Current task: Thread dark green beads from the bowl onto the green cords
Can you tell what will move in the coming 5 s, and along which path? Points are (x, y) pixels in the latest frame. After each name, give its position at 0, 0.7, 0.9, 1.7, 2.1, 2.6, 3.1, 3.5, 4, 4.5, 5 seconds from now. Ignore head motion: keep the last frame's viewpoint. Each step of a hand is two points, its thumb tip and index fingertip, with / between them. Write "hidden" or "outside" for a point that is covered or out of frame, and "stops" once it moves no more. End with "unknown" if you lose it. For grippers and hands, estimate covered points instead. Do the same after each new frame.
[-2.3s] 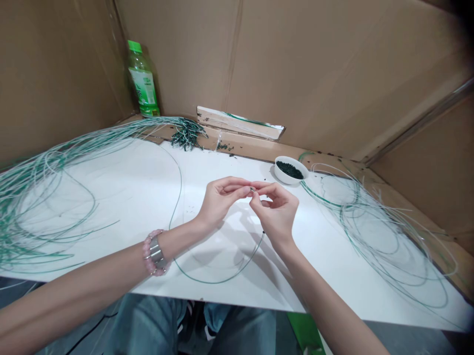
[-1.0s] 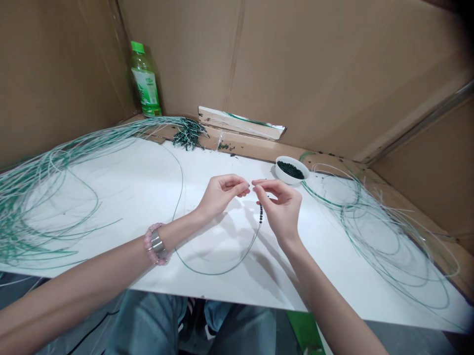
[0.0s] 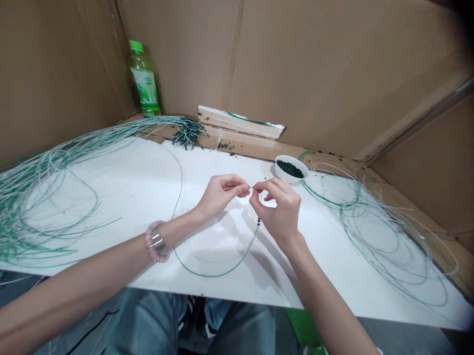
thin green cord: (199, 275) (198, 278) (198, 276) (198, 271) (209, 253) (217, 246) (218, 243) (222, 229) (218, 247) (203, 274) (203, 274)
left hand: (252, 187)/(249, 191) (249, 188)/(247, 191) (250, 188)/(247, 190) (247, 183)/(244, 188) (250, 182)/(248, 181) (267, 197)/(266, 198) (271, 195)/(272, 197) (269, 196)/(270, 196) (266, 193)/(266, 196) (249, 188)/(250, 192) (252, 194)/(250, 195)
right hand: (259, 190)/(253, 194) (252, 190)/(250, 189) (251, 190)/(250, 185) (252, 188)/(248, 190) (271, 173)/(270, 175) (291, 176)/(287, 180) (293, 171)/(289, 175) (299, 152)/(295, 157) (276, 172)/(273, 174) (251, 193)/(255, 196) (250, 197)/(254, 197)

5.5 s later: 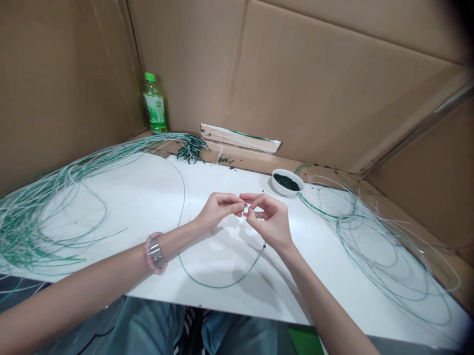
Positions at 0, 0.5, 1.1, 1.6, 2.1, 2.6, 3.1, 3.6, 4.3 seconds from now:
thin green cord: (201, 285) (201, 286) (198, 284) (194, 290) (193, 289) (193, 290) (194, 288) (195, 287) (222, 257)
left hand: (247, 206)/(246, 208) (247, 207)/(246, 208) (245, 201)/(244, 200) (245, 204)/(245, 203) (246, 204)/(246, 204) (246, 205)/(246, 204) (245, 203)/(244, 205) (244, 202)/(243, 205) (266, 203)/(263, 203)
right hand: (247, 213)/(250, 213) (246, 212)/(248, 212) (249, 202)/(247, 204) (252, 206)/(247, 210) (252, 206)/(247, 211) (251, 207)/(247, 212) (243, 205)/(243, 207) (246, 206)/(243, 204) (287, 181)/(284, 184)

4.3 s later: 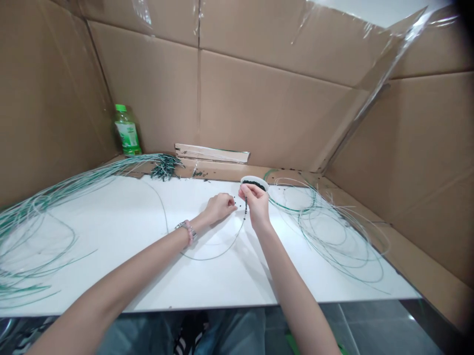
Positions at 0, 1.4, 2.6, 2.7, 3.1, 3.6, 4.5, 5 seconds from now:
thin green cord: (190, 258) (172, 281) stops
left hand: (236, 207)/(233, 208) (210, 203)/(212, 206) (211, 205)/(214, 204) (212, 205)/(214, 205) (213, 208)/(214, 205) (213, 207)/(213, 204) (213, 206)/(213, 207) (214, 208)/(212, 208)
right hand: (241, 185)/(241, 187) (211, 207)/(213, 210) (213, 206)/(215, 209) (213, 205)/(215, 209) (213, 208)/(216, 211) stops

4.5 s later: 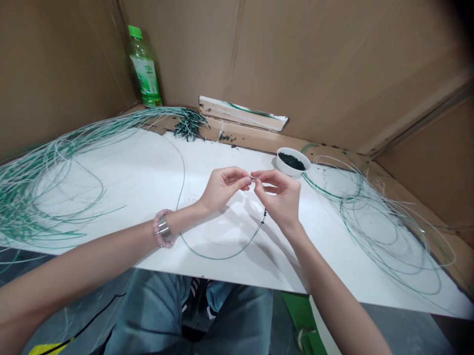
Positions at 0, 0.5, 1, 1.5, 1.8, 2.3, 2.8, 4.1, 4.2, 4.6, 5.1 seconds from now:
thin green cord: (203, 256) (202, 257) (202, 257) (202, 255) (200, 261) (205, 248) (226, 236) (205, 257) (205, 257) stops
left hand: (254, 180)/(251, 181) (254, 182)/(250, 181) (253, 183)/(251, 183) (250, 180)/(250, 183) (249, 180)/(247, 184) (255, 171)/(253, 175) (270, 178)/(267, 179) (252, 179)/(246, 180) (252, 179)/(247, 180) (251, 184)/(249, 183) (251, 180)/(246, 183)
right hand: (255, 181)/(256, 183) (254, 183)/(253, 184) (253, 185)/(252, 186) (252, 181)/(249, 184) (252, 185)/(252, 188) (268, 169)/(269, 171) (300, 159)/(297, 161) (254, 182)/(257, 186) (254, 183)/(257, 186) (253, 186)/(255, 189) (251, 182)/(250, 186)

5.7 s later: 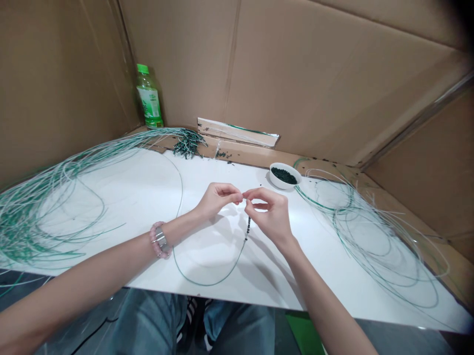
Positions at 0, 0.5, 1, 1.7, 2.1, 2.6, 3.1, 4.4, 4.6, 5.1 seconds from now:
thin green cord: (192, 282) (191, 281) (191, 281) (195, 277) (193, 281) (198, 271) (215, 246) (203, 271) stops
left hand: (244, 197)/(241, 200) (243, 197)/(241, 200) (244, 198)/(241, 200) (243, 197)/(241, 198) (243, 195)/(240, 198) (242, 190)/(239, 194) (256, 184)/(255, 183) (243, 188)/(245, 190) stops
right hand: (248, 202)/(245, 203) (249, 204)/(245, 203) (248, 204)/(245, 203) (247, 199)/(242, 201) (240, 196)/(240, 199) (244, 196)/(243, 196) (286, 175)/(281, 175) (248, 195)/(249, 198) stops

